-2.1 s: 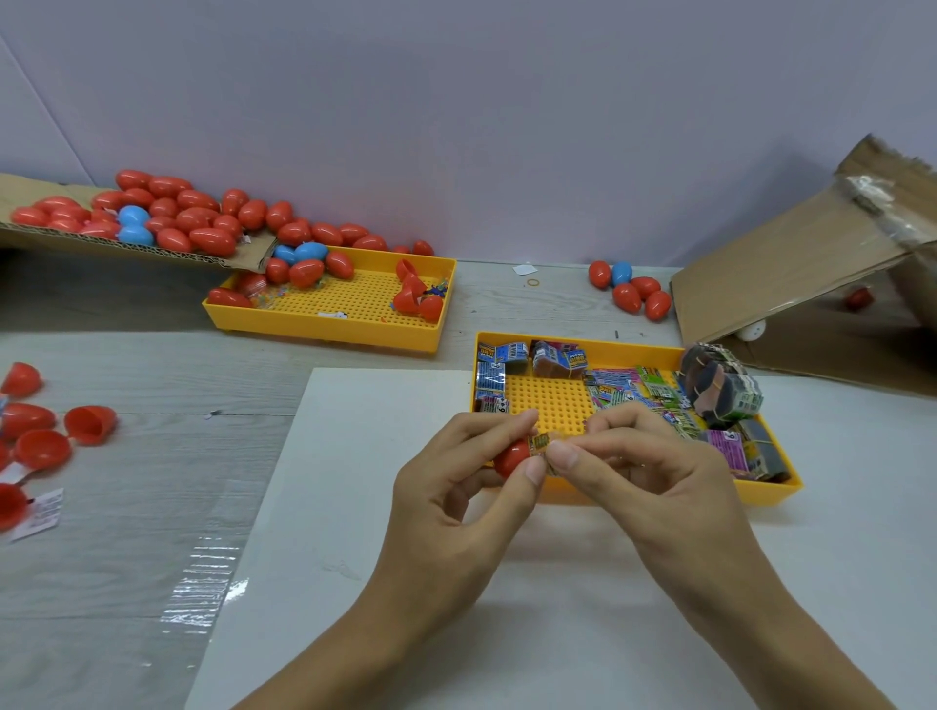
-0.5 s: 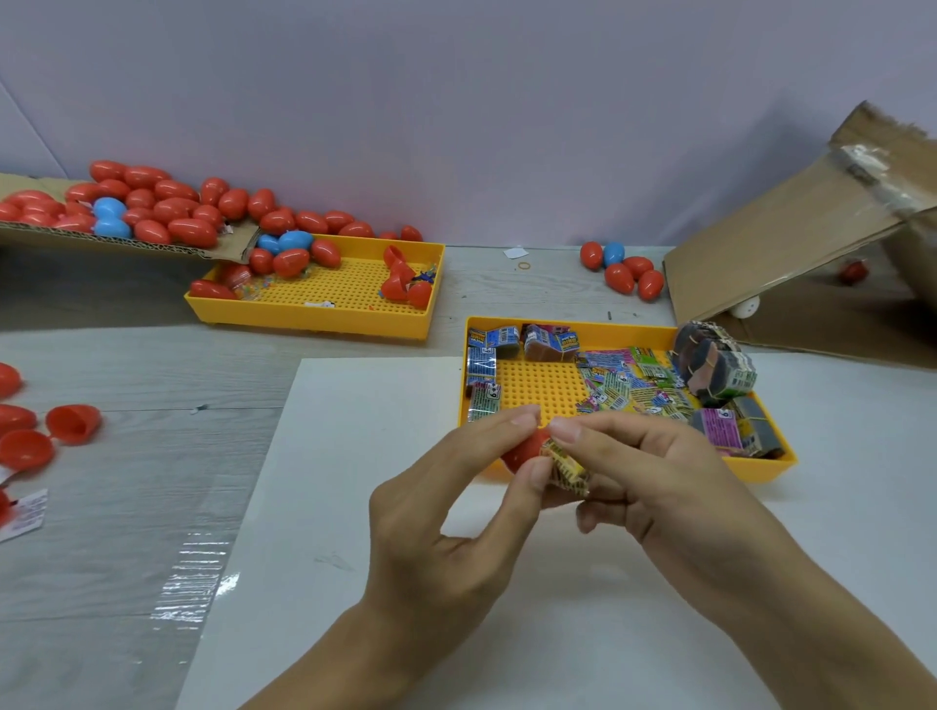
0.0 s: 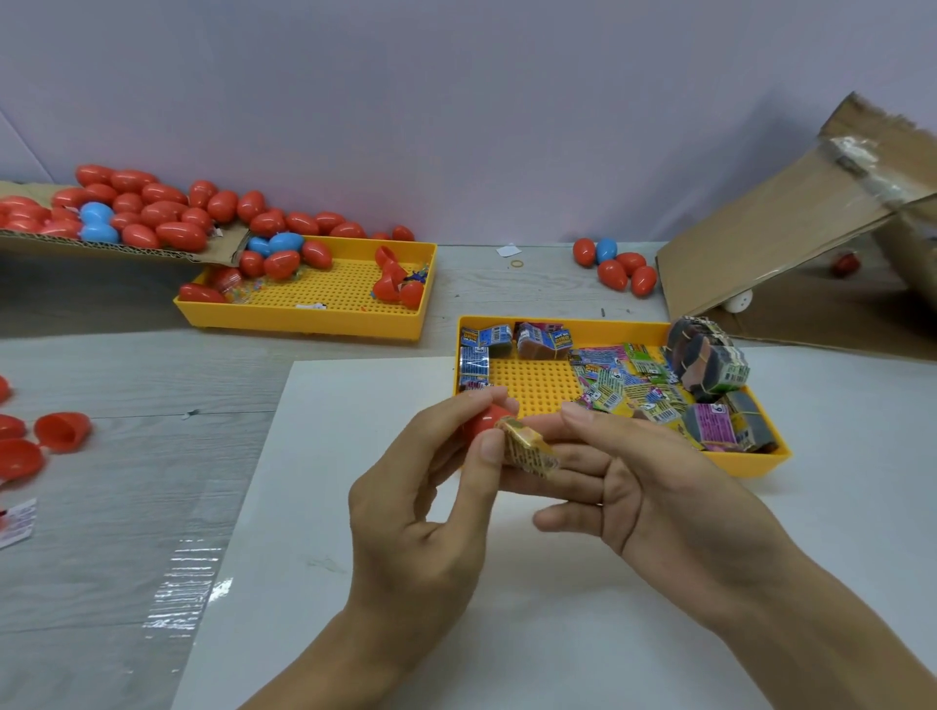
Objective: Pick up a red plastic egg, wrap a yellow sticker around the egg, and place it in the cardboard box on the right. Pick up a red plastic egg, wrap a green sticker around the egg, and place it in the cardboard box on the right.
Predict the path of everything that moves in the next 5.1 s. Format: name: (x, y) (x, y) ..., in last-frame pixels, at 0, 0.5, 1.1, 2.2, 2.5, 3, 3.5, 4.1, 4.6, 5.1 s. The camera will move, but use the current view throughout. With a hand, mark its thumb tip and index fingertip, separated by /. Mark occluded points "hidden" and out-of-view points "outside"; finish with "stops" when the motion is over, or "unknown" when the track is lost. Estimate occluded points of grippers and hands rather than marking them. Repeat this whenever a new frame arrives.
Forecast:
red plastic egg: (490, 427) (488, 426) (520, 452) (546, 444) (524, 431) (509, 434) outside hidden hidden hidden
yellow sticker sleeve: (527, 447) (521, 439) (551, 466) (537, 442) (510, 430) (500, 430) outside hidden hidden hidden
red plastic egg: (281, 265) (281, 265) (281, 265) (281, 265) (281, 265) (281, 265) (281, 265) (281, 265) (289, 249) (297, 234)
left hand: (484, 431)/(490, 386) (478, 434)/(484, 388) (519, 461)/(513, 407) (498, 435)/(527, 423) (517, 455)/(499, 395) (506, 464)/(489, 396) (509, 461)/(515, 460) (508, 465)/(512, 467) (312, 230)/(304, 220) (323, 229)/(308, 207)
right hand: (545, 419)/(500, 436) (546, 439)/(517, 420) (550, 437)/(507, 446) (511, 468)/(529, 373) (530, 452)/(545, 356) (525, 465)/(521, 422) outside (504, 436)/(491, 462) (484, 449)/(465, 470) (491, 435)/(476, 457)

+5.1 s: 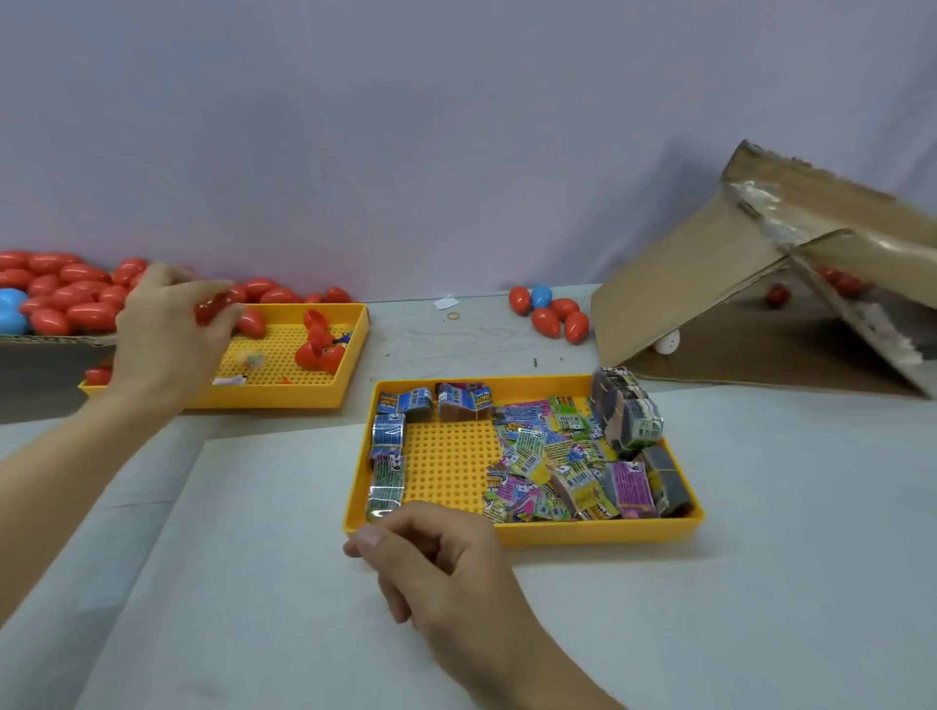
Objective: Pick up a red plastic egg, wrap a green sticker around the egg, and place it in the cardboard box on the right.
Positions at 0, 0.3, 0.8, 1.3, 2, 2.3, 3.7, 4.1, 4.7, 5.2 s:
red plastic egg: (211, 307) (320, 431) (388, 578) (391, 563) (368, 556) (381, 572) (304, 551) (299, 548) (330, 574) (323, 583)
green sticker sleeve: (387, 489) (387, 489) (387, 489) (387, 489) (387, 489) (387, 489) hidden (403, 513) (409, 525) (392, 547)
left hand: (236, 301)/(221, 280) (349, 449)/(333, 394) (413, 611)/(395, 526) (411, 597)/(387, 528) (398, 592)/(364, 522) (408, 610)/(375, 555) (348, 558)/(291, 539) (327, 550)/(326, 518) (392, 563)/(399, 530) (380, 561)/(398, 549)
right hand: (361, 531)/(345, 557) (377, 511)/(351, 558) (409, 528)/(415, 593) (409, 535)/(421, 575) (396, 557)/(378, 534) (410, 526)/(395, 572) (376, 547)/(393, 543) (390, 533)/(400, 534) (401, 554)/(408, 510) (376, 561)/(385, 497)

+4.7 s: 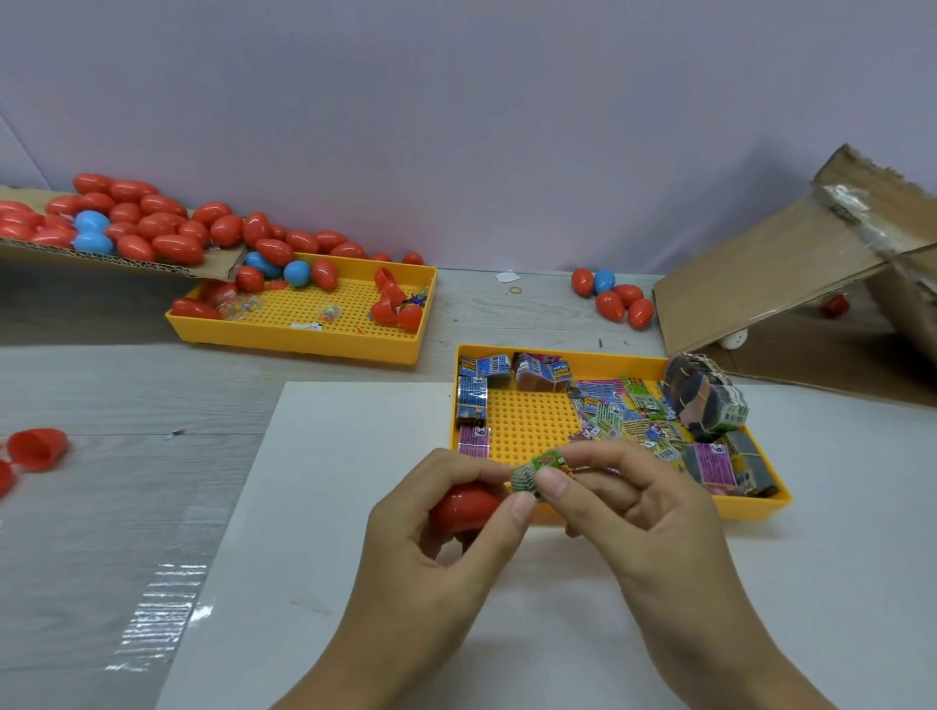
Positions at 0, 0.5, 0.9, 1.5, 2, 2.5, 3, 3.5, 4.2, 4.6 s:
red plastic egg: (466, 508) (460, 515) (478, 525) (474, 532) (460, 533) (479, 501) (492, 497) (491, 496) (522, 515) (523, 513)
green sticker sleeve: (536, 473) (521, 491) (524, 511) (538, 505) (524, 488) (529, 495) (538, 497) (525, 492) (558, 518) (553, 521)
left hand: (533, 503)/(528, 475) (517, 500)/(531, 492) (500, 510)/(525, 512) (549, 528)/(542, 508) (524, 508)/(530, 503) (518, 521)/(506, 467) (526, 523)/(515, 434) (520, 516)/(502, 424) (541, 536)/(520, 459) (541, 542)/(519, 461)
right hand: (550, 493)/(543, 457) (524, 498)/(528, 441) (524, 551)/(511, 486) (545, 507)/(540, 557) (547, 509)/(515, 519) (531, 501)/(525, 529) (548, 487)/(591, 555) (527, 509)/(520, 496) (554, 488)/(526, 494) (526, 511)/(522, 505)

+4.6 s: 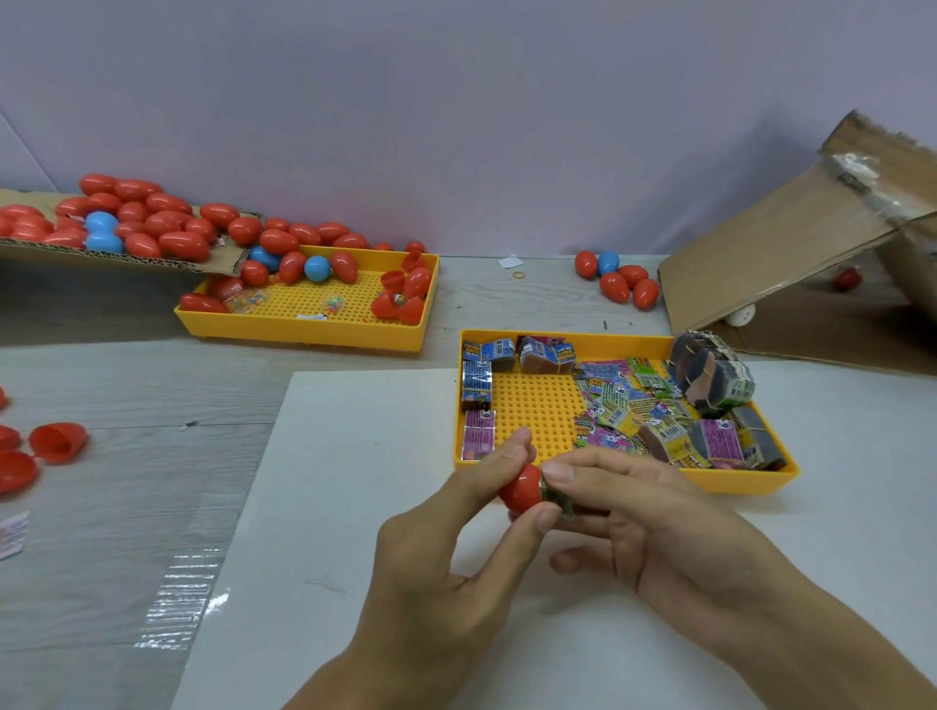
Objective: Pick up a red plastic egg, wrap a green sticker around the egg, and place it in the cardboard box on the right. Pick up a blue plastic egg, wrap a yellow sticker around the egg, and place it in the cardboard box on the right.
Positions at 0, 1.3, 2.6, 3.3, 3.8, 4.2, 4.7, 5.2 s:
red plastic egg: (527, 489) (549, 489) (549, 465) hidden hidden hidden hidden hidden
green sticker sleeve: (556, 495) (567, 500) (561, 471) hidden hidden hidden hidden hidden
blue plastic egg: (316, 268) (316, 268) (316, 268) (316, 268) (316, 268) (323, 263) (486, 361) (545, 493)
left hand: (546, 516)/(523, 438) (558, 526)/(536, 436) (521, 484)/(517, 501) (513, 492)/(518, 502) (406, 301)/(415, 317) (326, 272)/(320, 259) (497, 388)/(484, 341) (554, 525)/(544, 452)
right hand: (530, 486)/(527, 482) (562, 484)/(533, 467) (562, 453)/(562, 448) (817, 277)/(778, 331) (501, 467)/(522, 542) (495, 465)/(536, 535) (525, 422)/(562, 514) (561, 436)/(547, 524)

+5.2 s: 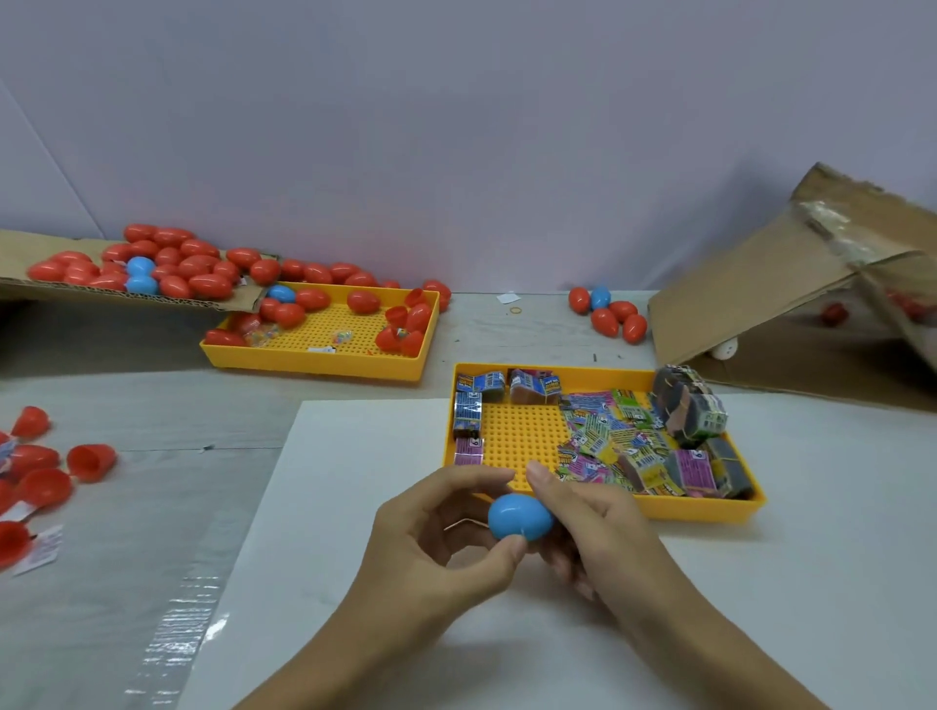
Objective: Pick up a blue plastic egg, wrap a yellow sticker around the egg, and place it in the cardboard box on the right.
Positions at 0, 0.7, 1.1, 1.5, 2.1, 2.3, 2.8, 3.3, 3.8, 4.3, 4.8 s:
blue plastic egg: (520, 517) (514, 506) (508, 506) (503, 495) (466, 479) (456, 475) (454, 483) (476, 509) (446, 506) (457, 518) (468, 530)
yellow sticker sleeve: hidden hidden hidden hidden hidden hidden (570, 477) (528, 498) (500, 499) (521, 516) (518, 510)
left hand: (522, 546)/(516, 478) (512, 513)/(516, 495) (490, 473)/(496, 534) (492, 505)/(512, 480) (458, 483)/(468, 461) (455, 479)/(459, 462) (458, 488)/(461, 464) (473, 494)/(516, 496) (474, 481)/(493, 502) (511, 511)/(507, 519) (509, 533)/(518, 532)
right hand: (530, 464)/(519, 546) (529, 450)/(514, 545) (530, 469)/(514, 563) (515, 506)/(506, 526) (514, 497)/(543, 453) (537, 481)/(586, 414) (545, 486)/(546, 482) (506, 529)/(530, 492) (502, 551)/(501, 458) (515, 531)/(506, 489) (529, 527)/(531, 406)

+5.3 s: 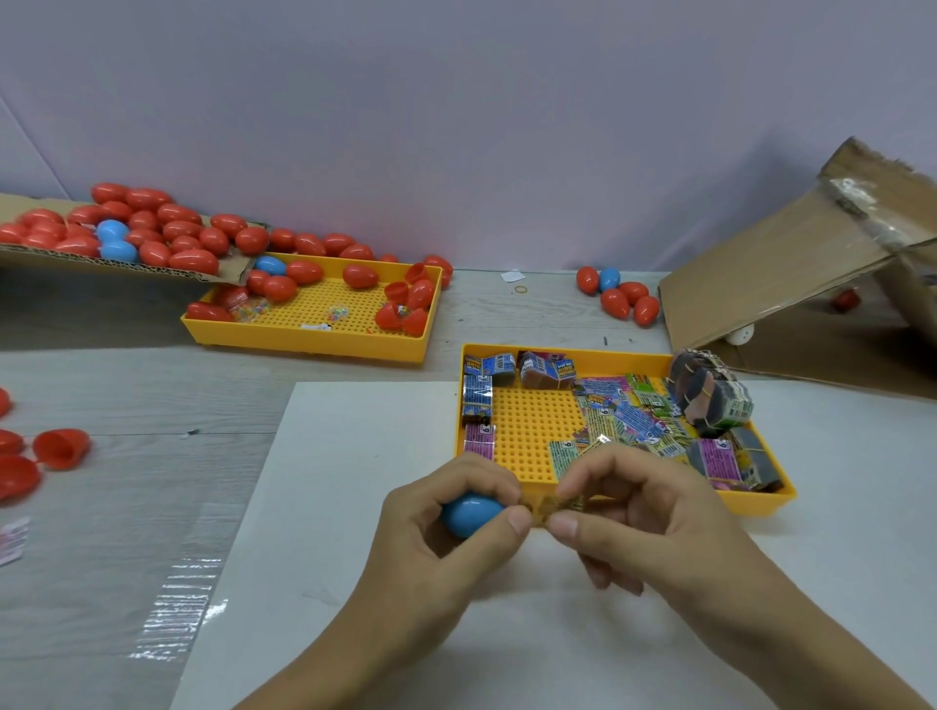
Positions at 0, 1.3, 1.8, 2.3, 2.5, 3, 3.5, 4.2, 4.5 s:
blue plastic egg: (473, 515) (481, 525) (483, 521) (501, 496) (501, 496) (508, 498) (506, 500) (510, 491) (523, 496)
yellow sticker sleeve: (550, 508) (555, 496) (555, 503) (539, 490) (538, 492) (542, 490) (548, 500) (546, 491) (560, 503)
left hand: (529, 516)/(528, 519) (541, 518)/(546, 523) (526, 518)/(540, 510) (538, 516)/(534, 461) (539, 519)/(536, 456) (543, 522)/(533, 440) (539, 515)/(534, 446) (527, 513)/(516, 458) (533, 516)/(521, 448)
right hand: (553, 533)/(560, 510) (573, 516)/(561, 527) (547, 526)/(549, 505) (553, 519)/(533, 511) (551, 517)/(528, 516) (547, 507)/(536, 496) (567, 493)/(553, 515) (583, 461)/(542, 488) (558, 490)/(571, 492)

